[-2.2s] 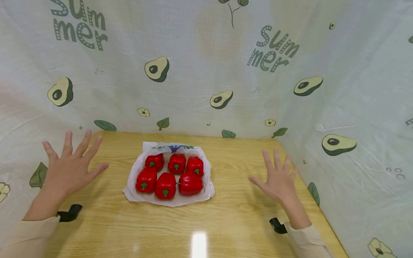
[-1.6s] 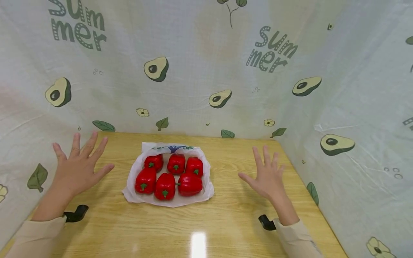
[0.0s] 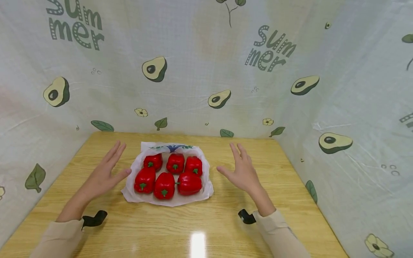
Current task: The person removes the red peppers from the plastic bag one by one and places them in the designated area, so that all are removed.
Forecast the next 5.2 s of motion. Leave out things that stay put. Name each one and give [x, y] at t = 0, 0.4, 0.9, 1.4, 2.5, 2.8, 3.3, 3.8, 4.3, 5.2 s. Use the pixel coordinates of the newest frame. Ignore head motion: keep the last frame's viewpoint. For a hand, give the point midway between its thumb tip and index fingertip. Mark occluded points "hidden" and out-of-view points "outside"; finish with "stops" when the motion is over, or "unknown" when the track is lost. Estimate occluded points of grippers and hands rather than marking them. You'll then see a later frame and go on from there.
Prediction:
left hand: [126, 158] [130, 163] [133, 167] [135, 174] [135, 180] stops
right hand: [225, 156] [215, 160] [204, 165] [194, 171] [185, 181] [184, 183] [184, 183] [186, 183] [188, 184] [190, 186]

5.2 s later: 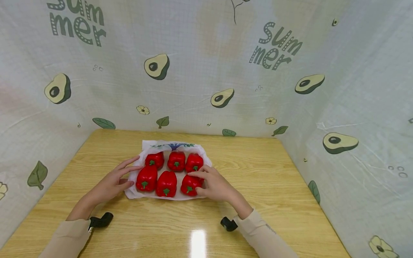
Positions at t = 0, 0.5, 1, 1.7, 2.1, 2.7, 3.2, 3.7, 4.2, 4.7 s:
red bell pepper: [192, 185] [193, 185] [193, 185] [193, 185] [193, 185] [193, 185] [193, 185] [193, 185] [195, 183] [207, 174]
right hand: [193, 184] [194, 185] [192, 187] [191, 187] [192, 187] [192, 186] [192, 186] [192, 186] [194, 182] [207, 173]

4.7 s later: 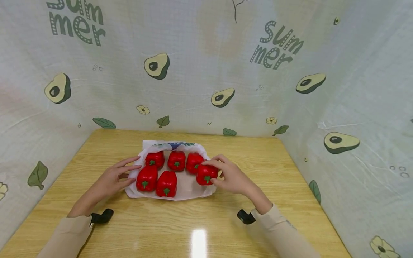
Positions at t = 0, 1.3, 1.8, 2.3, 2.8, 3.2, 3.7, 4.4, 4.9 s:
red bell pepper: [207, 174] [224, 159] stops
right hand: [208, 174] [226, 160] [226, 156] stops

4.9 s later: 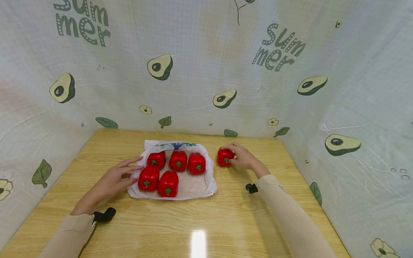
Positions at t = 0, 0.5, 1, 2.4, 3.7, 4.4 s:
right hand: [226, 155] [226, 156] [227, 156] [226, 154] [192, 166] [179, 173]

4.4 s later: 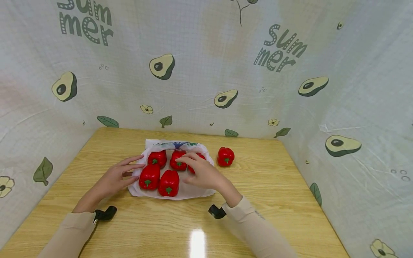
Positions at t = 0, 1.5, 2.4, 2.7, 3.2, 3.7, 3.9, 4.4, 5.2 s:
red bell pepper: [169, 183] [169, 183] [169, 185] [169, 185] [169, 185] [169, 185] [170, 184] [170, 184] [179, 181]
right hand: [180, 172] [166, 183] [165, 184] [165, 185] [165, 184] [165, 185] [165, 185] [167, 184] [176, 182]

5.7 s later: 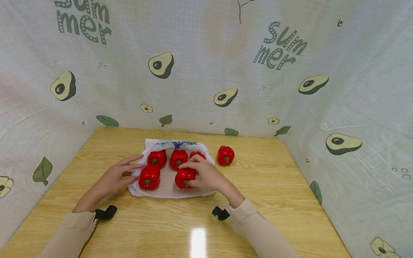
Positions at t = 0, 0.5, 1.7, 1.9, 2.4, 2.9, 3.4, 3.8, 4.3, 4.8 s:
red bell pepper: [186, 178] [192, 178] [216, 169] [221, 169] [233, 169] [243, 168] [247, 164] [248, 162] [247, 161] [246, 159]
right hand: [184, 178] [190, 179] [216, 171] [221, 170] [233, 170] [244, 169] [249, 165] [249, 163] [248, 160] [248, 158]

